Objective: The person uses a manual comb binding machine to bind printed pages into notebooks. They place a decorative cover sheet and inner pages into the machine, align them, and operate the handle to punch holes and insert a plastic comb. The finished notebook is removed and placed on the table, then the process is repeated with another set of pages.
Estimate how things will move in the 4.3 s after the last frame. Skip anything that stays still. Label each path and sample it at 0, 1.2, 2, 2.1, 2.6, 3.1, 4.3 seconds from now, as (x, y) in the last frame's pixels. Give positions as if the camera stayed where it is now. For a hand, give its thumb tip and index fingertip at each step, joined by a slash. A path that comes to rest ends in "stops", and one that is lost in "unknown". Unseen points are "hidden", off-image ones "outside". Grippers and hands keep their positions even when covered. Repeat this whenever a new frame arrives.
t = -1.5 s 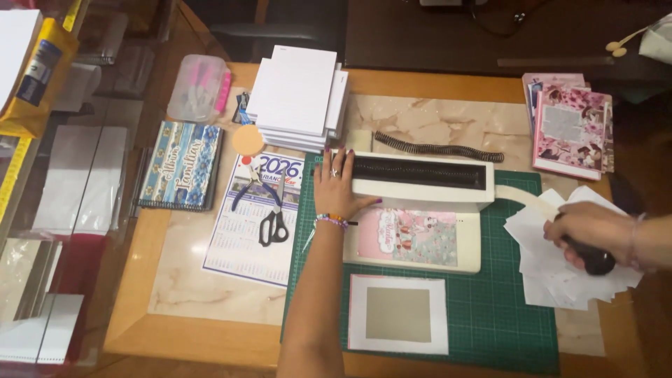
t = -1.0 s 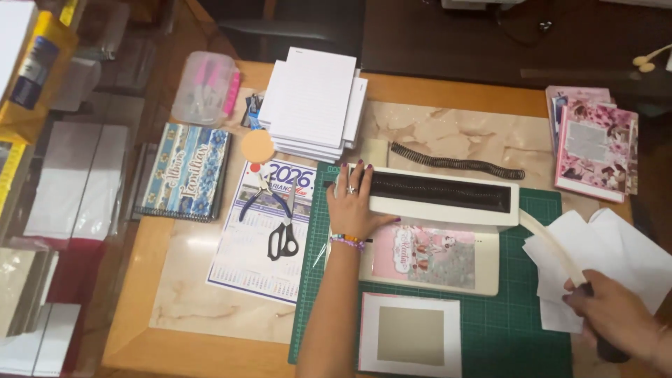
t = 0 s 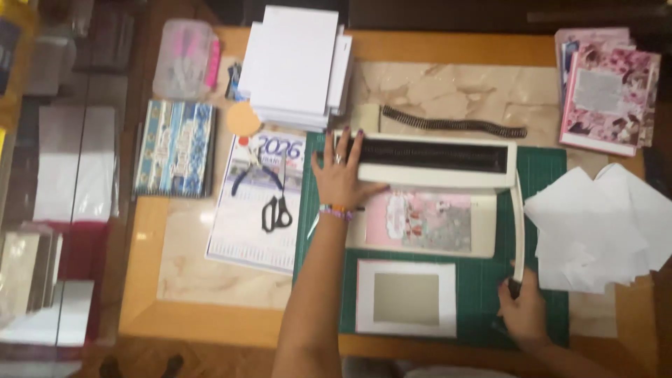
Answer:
binding machine lever with black grip: (519, 257) (602, 161) (594, 152) stops
pink illustrated front cover: (418, 220) (418, 224) (414, 226) (414, 223) (411, 230) (414, 238) (427, 248)
left hand: (388, 189)/(361, 132) (436, 259)/(432, 217) (430, 260)/(430, 225) (428, 257)/(429, 225) (400, 257)/(410, 217) (395, 265)/(399, 229) (384, 236)/(372, 214)
right hand: (503, 284)/(513, 262) outside (449, 258)/(447, 240) (448, 261)/(447, 242) (450, 260)/(445, 248) (459, 258)/(444, 244) (478, 264)/(456, 253)

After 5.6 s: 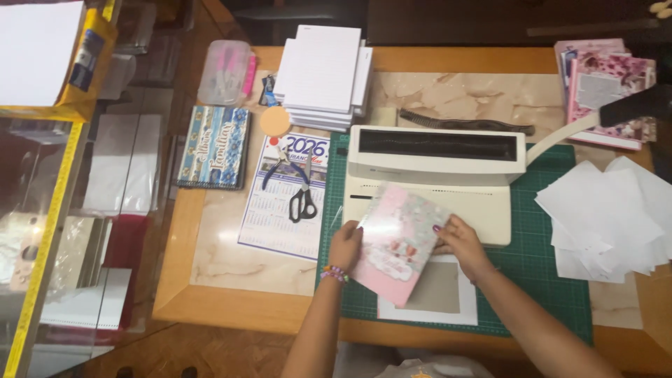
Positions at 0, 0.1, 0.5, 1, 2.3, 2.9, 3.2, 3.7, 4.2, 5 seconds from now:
pink illustrated front cover: (399, 244) (370, 236) (300, 222) stops
back cover with white and grey inner side: (430, 288) (430, 288) (430, 288) (421, 286) (436, 211) (434, 209) (434, 207) stops
left hand: (361, 229)/(364, 224) (335, 227)/(331, 221) (283, 232)/(261, 219) (404, 290)/(400, 259) (403, 243)/(402, 210) (398, 239)/(386, 205) (397, 236)/(385, 202) (398, 232)/(381, 209) (399, 235)/(384, 204) (395, 233)/(382, 210)
right hand: (434, 230)/(435, 220) (434, 234)/(433, 222) (447, 255)/(444, 251) (465, 275)/(483, 258) (466, 249)/(461, 215) (462, 244)/(461, 214) (461, 243)/(460, 212) (465, 242)/(485, 208) (470, 240)/(489, 217) (470, 238)/(483, 216)

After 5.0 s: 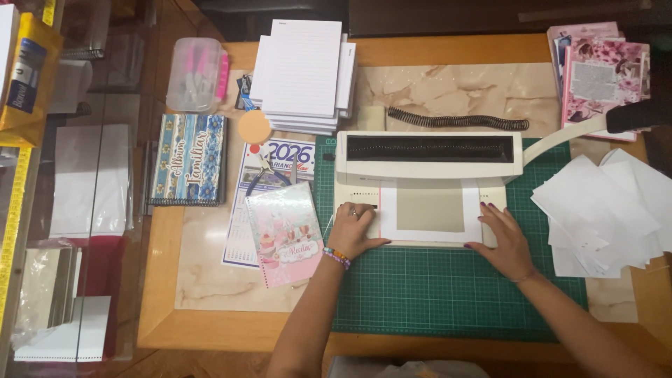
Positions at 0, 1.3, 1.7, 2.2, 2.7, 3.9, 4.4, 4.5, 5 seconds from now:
right hand: (465, 242)/(478, 219) (471, 242)/(486, 205) (470, 242)/(485, 206) (472, 244)/(486, 207) (472, 242)/(485, 205) (402, 242)/(397, 220) (403, 240)/(400, 211) (403, 241)/(399, 213) (454, 242)/(476, 204)

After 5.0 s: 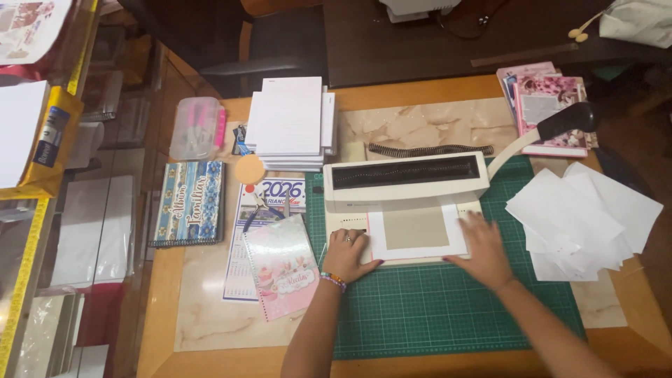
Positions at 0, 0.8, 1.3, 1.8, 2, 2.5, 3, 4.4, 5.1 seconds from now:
binding machine lever with black grip: (532, 135) (532, 135) (532, 135) (532, 135) (532, 135) (532, 135) (532, 135) (548, 191) (549, 219)
left hand: (380, 260)/(366, 240) (380, 260)/(368, 241) (381, 261)/(369, 239) (382, 259)/(368, 236) (383, 258)/(368, 236) (380, 261)/(367, 237) (368, 242)/(360, 223) (398, 197)/(375, 152) (398, 195)/(374, 151)
right hand: (443, 257)/(457, 219) (460, 254)/(464, 225) (460, 255)/(464, 225) (463, 253)/(463, 224) (463, 252)/(464, 224) (465, 253)/(464, 223) (501, 199)/(503, 184) (545, 212)/(546, 209) (544, 240)/(549, 231)

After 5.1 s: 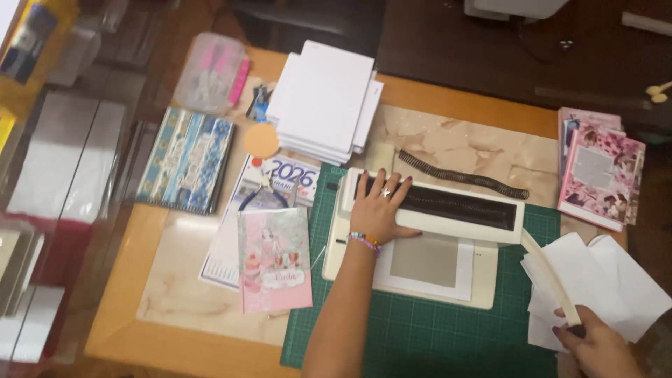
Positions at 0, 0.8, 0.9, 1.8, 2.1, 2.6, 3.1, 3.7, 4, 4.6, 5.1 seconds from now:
binding machine lever with black grip: (565, 301) (521, 309) (530, 312) (605, 234) (602, 226) stops
back cover with white and grey inner side: (424, 259) (424, 259) (424, 259) (424, 265) (422, 263) (418, 263) (419, 272) (423, 283) (440, 289) (402, 294) (394, 247)
left hand: (419, 234)/(409, 178) (420, 237)/(412, 179) (418, 237)/(410, 180) (430, 310)/(425, 259) (428, 308)/(425, 261) (399, 303)/(403, 259) (392, 306)/(403, 273) (401, 326)/(402, 287) (389, 340)/(395, 301) (305, 277)/(281, 249) (296, 274)/(238, 245)
right hand: (555, 325)/(561, 315) (506, 341)/(521, 321) (520, 356)/(543, 313) (663, 217)/outside (490, 290)/(495, 269) (434, 307)/(445, 268) (443, 309)/(447, 282) (466, 328)/(451, 314) (460, 334)/(472, 323) (438, 345)/(422, 331) (430, 252)/(433, 241)

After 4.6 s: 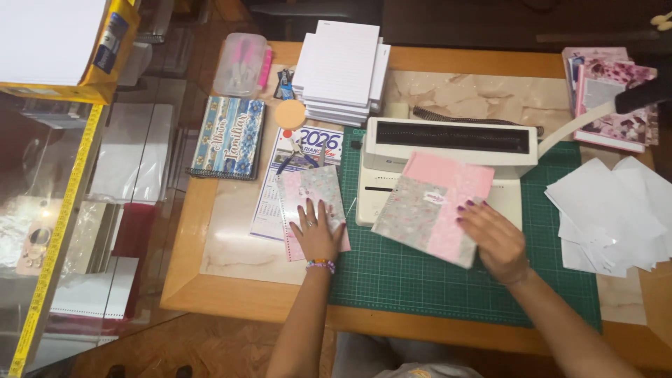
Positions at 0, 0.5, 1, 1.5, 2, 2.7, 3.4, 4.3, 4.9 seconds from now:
pink illustrated front cover: (312, 212) (315, 211) (314, 206) (390, 195) (346, 195) (326, 213) (411, 202) (432, 188) (418, 191)
back cover with white and grey inner side: (434, 207) (422, 189) (413, 193) (432, 192) (452, 177) (449, 185) (453, 199) (432, 185) hidden
left hand: (344, 225)/(321, 202) (336, 220)/(284, 197) (286, 207)/(271, 201) (360, 191)/(350, 180) (321, 194)/(323, 190) (345, 195)/(358, 187) (371, 187)/(370, 183) (412, 191)/(404, 182) (404, 178)/(394, 177)
right hand: (470, 230)/(454, 224) (456, 180)/(458, 171) (445, 177)/(444, 172) (430, 179)/(426, 174) (490, 166)/(488, 160) (491, 165)/(487, 163) (454, 178)/(446, 174) (447, 206)/(450, 199) (429, 196)/(435, 174)

